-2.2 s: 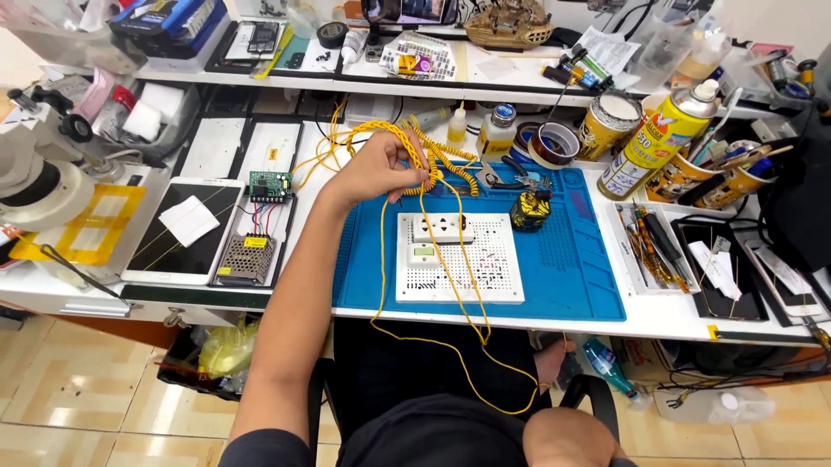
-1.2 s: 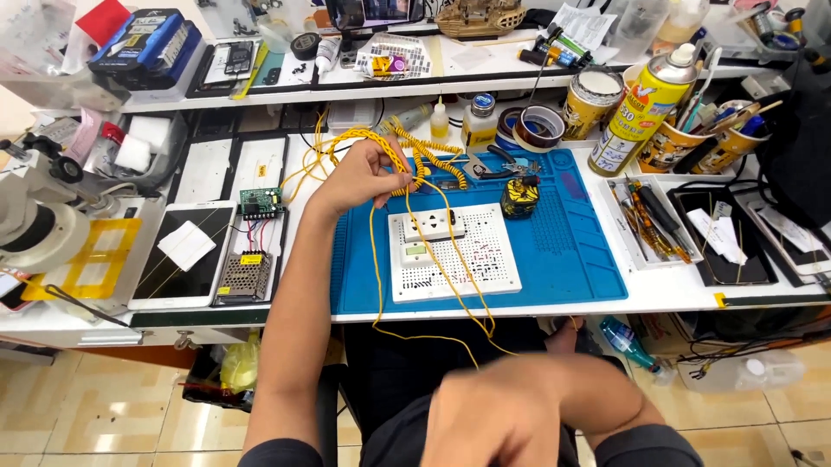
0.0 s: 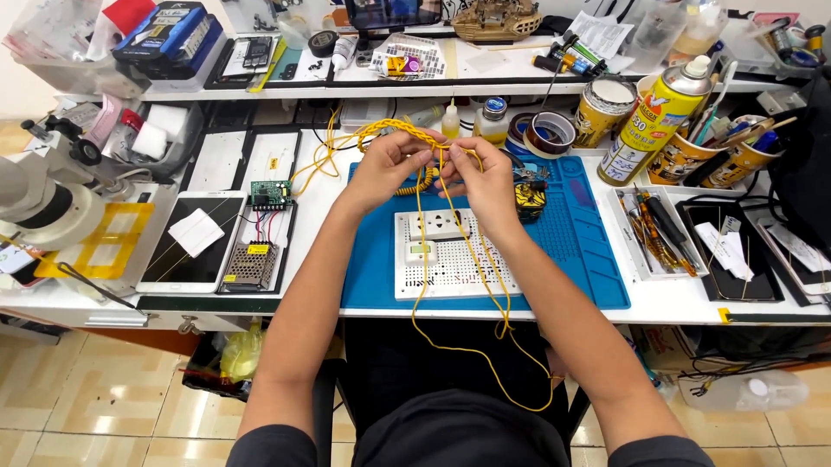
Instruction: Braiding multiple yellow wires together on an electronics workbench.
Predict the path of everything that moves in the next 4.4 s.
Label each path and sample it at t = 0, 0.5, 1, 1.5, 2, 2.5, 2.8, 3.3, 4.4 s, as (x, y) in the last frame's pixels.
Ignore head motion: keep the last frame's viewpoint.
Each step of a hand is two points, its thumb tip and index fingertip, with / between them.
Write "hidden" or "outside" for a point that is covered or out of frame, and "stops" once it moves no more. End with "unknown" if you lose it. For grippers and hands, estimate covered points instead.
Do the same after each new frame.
left hand: (435, 150)/(444, 139) (443, 153)/(444, 147) (442, 156)/(443, 140) (438, 156)/(435, 134) (434, 164)/(439, 140) (426, 169)/(432, 138) (425, 170)/(437, 139) (437, 164)/(437, 155) (434, 159)/(435, 161)
right hand: (456, 147)/(445, 145) (456, 147)/(449, 141) (445, 158)/(439, 148) (438, 164)/(435, 151) (440, 167)/(433, 157) (440, 162)/(436, 155) (444, 159)/(445, 155) (445, 154)/(449, 153) (443, 161)/(434, 142)

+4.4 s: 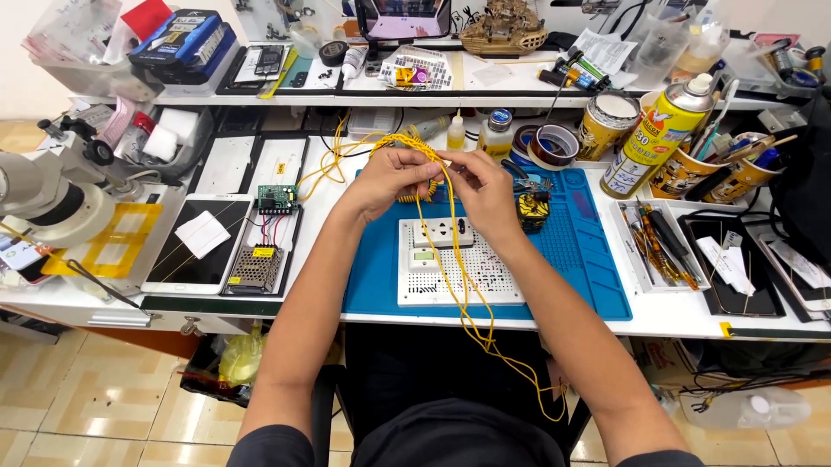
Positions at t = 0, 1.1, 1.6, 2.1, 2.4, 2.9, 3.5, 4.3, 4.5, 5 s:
partly braided bunch of yellow wires: (440, 162) (441, 160) (448, 167) (454, 165) (463, 160) (487, 152) (476, 157) (471, 169) (469, 171) (452, 199)
left hand: (440, 167)/(441, 169) (442, 157)/(442, 158) (451, 181)/(455, 169) (462, 203)/(455, 156) (457, 212)/(459, 191) (404, 291)/(426, 302) (254, 464)/(261, 462) (483, 229)/(473, 205) (471, 225)/(457, 193) (452, 217)/(445, 207)
right hand: (449, 169)/(440, 151) (451, 163)/(458, 143) (456, 162)/(449, 153) (453, 177)/(451, 149) (459, 167)/(453, 160) (480, 151)/(469, 149) (474, 151)/(461, 153) (461, 166)/(455, 166) (460, 169)/(454, 168) (449, 208)/(437, 179)

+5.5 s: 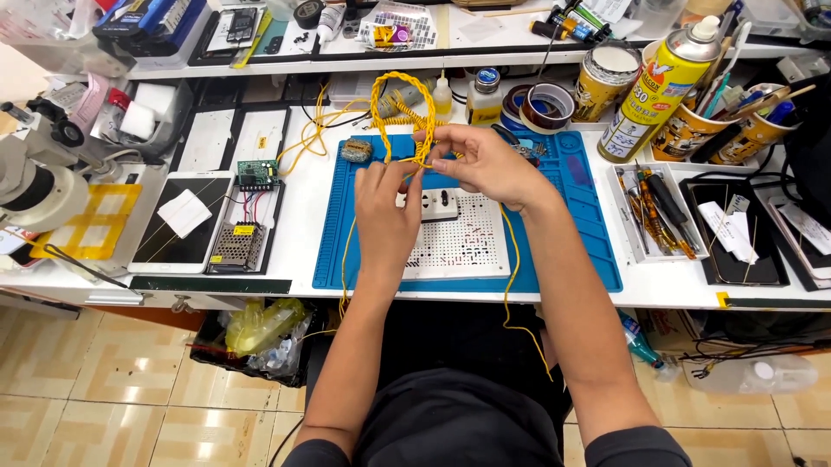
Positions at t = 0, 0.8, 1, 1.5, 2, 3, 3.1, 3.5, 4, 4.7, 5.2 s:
partly braided bunch of yellow wires: (423, 156) (419, 150) (422, 147) (446, 116) (435, 116) (426, 118) (427, 119) (430, 116) (433, 116) (432, 122) (428, 124)
left hand: (416, 172)/(419, 174) (416, 164)/(408, 156) (419, 165)/(414, 153) (442, 125)/(442, 116) (431, 125)/(433, 108) (428, 124)/(422, 108) (428, 124)/(423, 107) (430, 122)/(424, 101) (432, 119)/(426, 101) (428, 122)/(432, 104) (430, 125)/(433, 101)
right hand: (430, 165)/(416, 138) (443, 151)/(424, 124) (447, 149)/(426, 122) (458, 116)/(451, 85) (451, 128)/(438, 92) (430, 147)/(428, 110) (433, 144)/(429, 110) (450, 129)/(444, 88) (453, 127)/(455, 99) (445, 129)/(448, 104) (441, 132)/(443, 116)

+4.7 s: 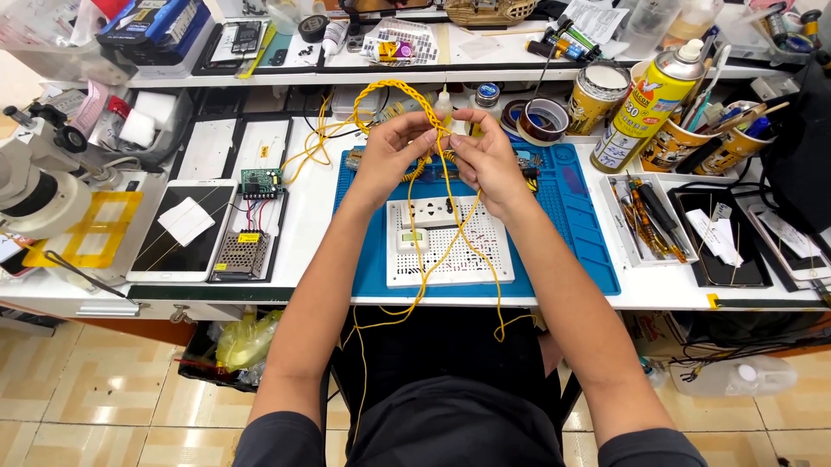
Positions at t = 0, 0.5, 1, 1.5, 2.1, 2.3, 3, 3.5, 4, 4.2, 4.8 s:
partly braided bunch of yellow wires: (440, 131) (437, 133) (433, 136) (431, 140) (379, 137) (369, 131) (407, 142) (417, 139) (423, 143) stops
left hand: (437, 131)/(440, 114) (440, 134)/(443, 111) (437, 133)/(441, 124) (441, 142)/(438, 123) (384, 139)/(390, 124) (375, 134)/(384, 121) (409, 145)/(417, 133) (421, 140)/(420, 125) (428, 142)/(428, 128) (431, 145)/(432, 129) (438, 156)/(440, 128)
right hand: (452, 138)/(455, 115) (449, 141)/(449, 126) (447, 146)/(445, 137) (448, 145)/(446, 134) (514, 281)/(496, 274) (589, 365)/(566, 360) (615, 273)/(604, 252) (425, 159)/(415, 127) (433, 155)/(425, 132) (430, 160)/(427, 134) (432, 168)/(433, 140)

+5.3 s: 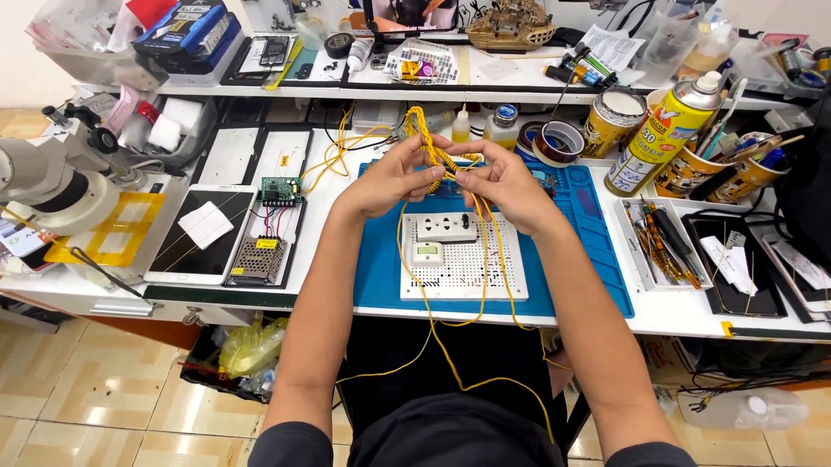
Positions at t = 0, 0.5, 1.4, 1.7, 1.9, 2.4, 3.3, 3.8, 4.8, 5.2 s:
partly braided bunch of yellow wires: (441, 161) (439, 162) (438, 158) (438, 161) (436, 163) (436, 170) (418, 180) (430, 212) (445, 169) (451, 163)
left hand: (444, 171)/(449, 144) (445, 174)/(438, 165) (436, 156)/(432, 149) (438, 156)/(432, 149) (440, 162)/(433, 155) (443, 176)/(443, 172) (427, 190)/(438, 187) (429, 225)/(457, 199) (448, 183)/(447, 132) (446, 176)/(452, 124)
right hand: (456, 177)/(448, 152) (459, 178)/(444, 158) (451, 171)/(447, 162) (440, 187)/(445, 166) (451, 188)/(442, 173) (462, 186)/(449, 186) (795, 440)/(778, 423) (749, 368)/(744, 377) (456, 180)/(454, 171) (469, 161)/(458, 163)

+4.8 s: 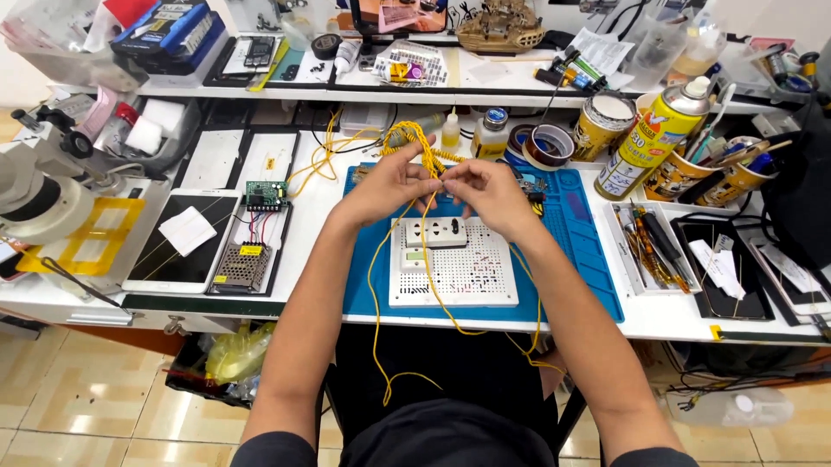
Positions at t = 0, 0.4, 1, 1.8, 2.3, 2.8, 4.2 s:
partly braided bunch of yellow wires: (434, 175) (440, 169) (446, 166) (446, 160) (438, 163) (439, 163) (448, 162)
left hand: (437, 189)/(436, 137) (435, 183)/(441, 130) (442, 174)/(438, 127) (444, 165)/(440, 128) (449, 178)/(441, 135) (448, 175)/(444, 150) (448, 173)/(443, 155)
right hand: (446, 186)/(443, 177) (458, 167)/(447, 168) (460, 169)/(450, 170) (461, 166)/(451, 165) (453, 173)/(443, 164) (452, 173)/(440, 166) (462, 166)/(454, 158)

